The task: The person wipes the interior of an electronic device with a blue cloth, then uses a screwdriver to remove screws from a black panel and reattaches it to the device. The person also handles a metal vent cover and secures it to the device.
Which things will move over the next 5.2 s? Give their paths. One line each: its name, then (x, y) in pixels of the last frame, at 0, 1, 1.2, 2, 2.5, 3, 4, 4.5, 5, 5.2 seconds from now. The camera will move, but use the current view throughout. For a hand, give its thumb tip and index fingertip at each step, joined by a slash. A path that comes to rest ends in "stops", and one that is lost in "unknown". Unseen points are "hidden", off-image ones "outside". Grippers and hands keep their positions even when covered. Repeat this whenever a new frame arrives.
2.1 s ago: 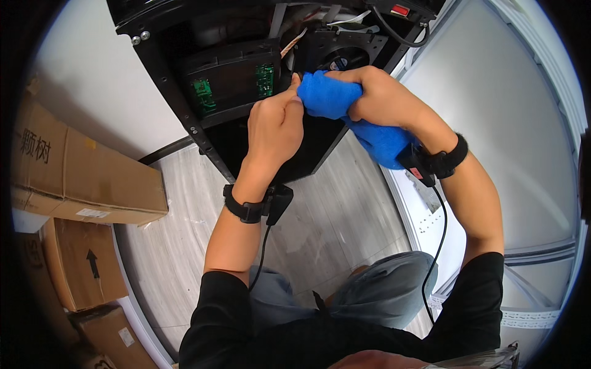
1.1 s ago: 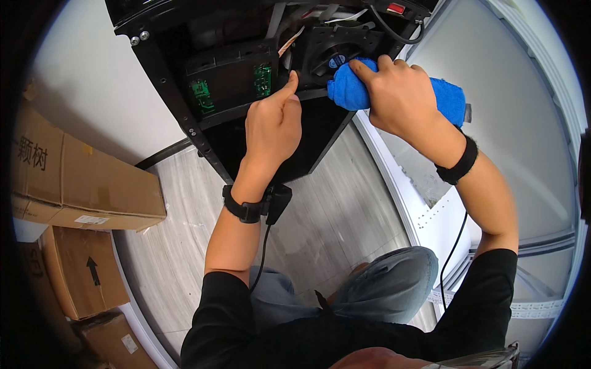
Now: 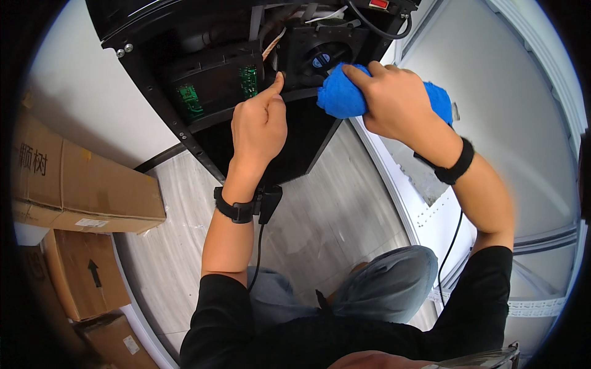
blue cloth: (356, 94) (355, 108) (325, 105) (328, 103) (300, 104) (346, 102) (231, 136) (354, 93) (340, 118) (331, 139)
left hand: (275, 98)/(281, 81) (278, 98)/(284, 80) (276, 98)/(282, 80) (279, 99)/(288, 83) (269, 96)/(274, 77) (283, 99)/(278, 75) (191, 155)/(195, 122) (302, 147)/(296, 126) (318, 113)/(326, 107) (322, 125)/(323, 121)
right hand: (375, 104)/(348, 67) (371, 121)/(355, 85) (340, 120)/(327, 82) (345, 115)/(313, 80) (306, 129)/(309, 91) (346, 115)/(359, 89) (242, 146)/(234, 117) (359, 109)/(367, 79) (341, 123)/(346, 108) (332, 142)/(330, 130)

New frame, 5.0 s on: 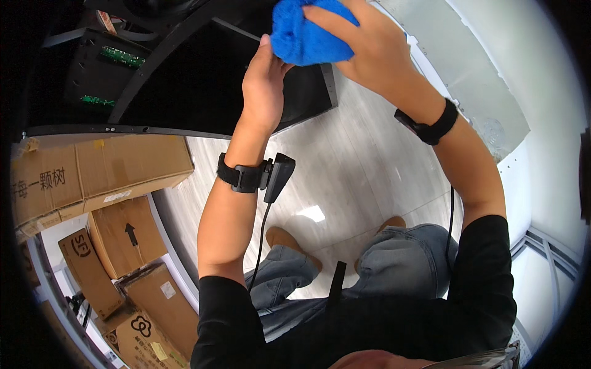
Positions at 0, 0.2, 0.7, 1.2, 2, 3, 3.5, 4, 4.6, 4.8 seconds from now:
blue cloth: (312, 34) (327, 66) (333, 64) (344, 102) (340, 118) (203, 126) (243, 135) (252, 138) (277, 135) (279, 134)
left hand: (266, 36)/(295, 23) (295, 49)/(310, 42) (299, 66)/(314, 54) (318, 94)/(323, 82) (307, 112)/(305, 101) (212, 135)/(218, 126) (219, 137)/(225, 131) (226, 142)/(231, 136) (230, 152)/(229, 144) (241, 159)/(239, 153)
right hand: (325, 40)/(306, 15) (335, 69)/(316, 53) (339, 65)/(322, 53) (350, 100)/(337, 99) (352, 119)/(339, 106) (223, 120)/(184, 122) (258, 135)/(230, 131) (264, 135)/(241, 133) (268, 140)/(260, 140) (269, 140)/(260, 140)

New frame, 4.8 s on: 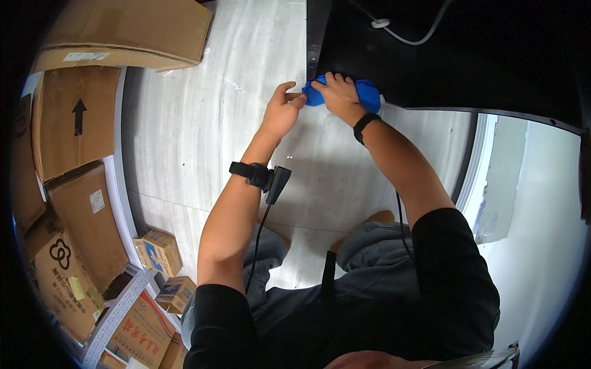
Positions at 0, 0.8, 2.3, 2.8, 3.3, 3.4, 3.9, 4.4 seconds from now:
blue cloth: (342, 93) (358, 72) (338, 63) (342, 32) (347, 71) (355, 75) (354, 38) (353, 71)
left hand: (302, 97)/(295, 84) (326, 117)/(322, 103) (324, 112)/(320, 84) (324, 110)/(322, 84) (323, 109)/(322, 82) (320, 108)/(320, 83) (322, 110)/(322, 83) (323, 105)/(320, 83)
right hand: (327, 91)/(316, 83) (361, 95)/(366, 67) (345, 82)/(340, 62) (337, 37)/(339, 32) (353, 92)/(349, 68) (360, 98)/(357, 73) (354, 51)/(353, 35) (359, 95)/(355, 70)

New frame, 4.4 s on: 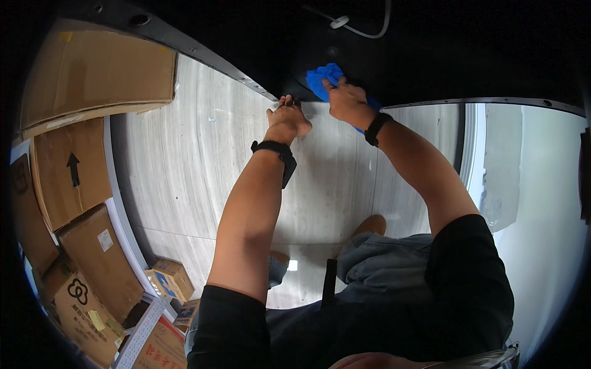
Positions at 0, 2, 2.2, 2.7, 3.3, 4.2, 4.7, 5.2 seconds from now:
blue cloth: (326, 81) (344, 94) (316, 86) (306, 71) (299, 81) (330, 96) (365, 98) (362, 98)
left hand: (300, 122)/(295, 99) (298, 124)/(299, 99) (298, 124)/(298, 99) (302, 126)/(301, 99) (298, 132)/(300, 109) (309, 115)/(307, 94) (323, 121)/(322, 94) (319, 123)/(323, 96)
right hand: (335, 105)/(328, 80) (353, 112)/(346, 83) (327, 107)/(316, 79) (296, 74)/(299, 71) (300, 103)/(290, 95) (323, 121)/(317, 100) (358, 119)/(366, 92) (351, 109)/(372, 84)

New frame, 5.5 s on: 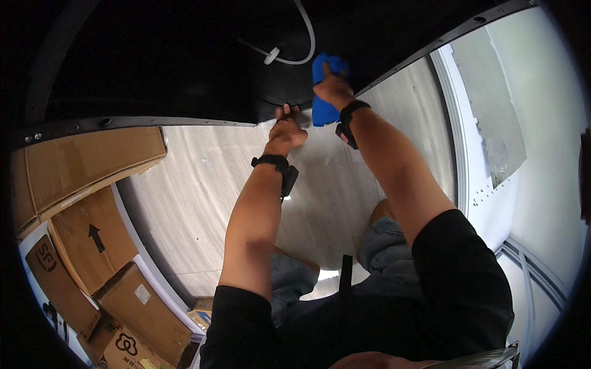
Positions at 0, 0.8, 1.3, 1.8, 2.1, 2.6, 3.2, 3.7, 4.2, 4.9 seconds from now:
blue cloth: (327, 78) (327, 69) (321, 53) (321, 46) (322, 48) (316, 61) (293, 89) (285, 77) (287, 92) (329, 70)
right hand: (317, 88)/(329, 60) (319, 81)/(324, 53) (311, 62)/(320, 38) (308, 46)/(311, 31) (310, 54)/(315, 31) (309, 74)/(309, 46) (304, 107)/(285, 96) (267, 77)/(269, 71) (295, 109)/(278, 92) (325, 78)/(315, 54)

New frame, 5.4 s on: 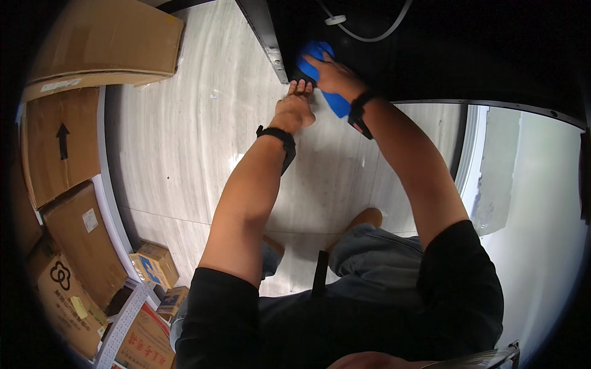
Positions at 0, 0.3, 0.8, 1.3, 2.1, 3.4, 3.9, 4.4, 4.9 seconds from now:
blue cloth: (318, 63) (307, 63) (328, 82) (369, 93) (359, 79) (310, 74) (365, 81) (337, 84) (351, 88)
left hand: (303, 113)/(307, 85) (301, 114)/(304, 97) (303, 105)/(305, 86) (307, 105)/(306, 77) (308, 108)/(306, 79) (301, 108)/(300, 87) (305, 107)/(307, 81) (302, 105)/(302, 74) (302, 106)/(303, 76)
right hand: (318, 82)/(305, 59) (303, 91)/(292, 73) (328, 110)/(316, 81) (360, 108)/(371, 80) (347, 98)/(354, 69) (319, 91)/(310, 65) (363, 97)/(373, 68) (337, 106)/(334, 76) (361, 108)/(343, 91)

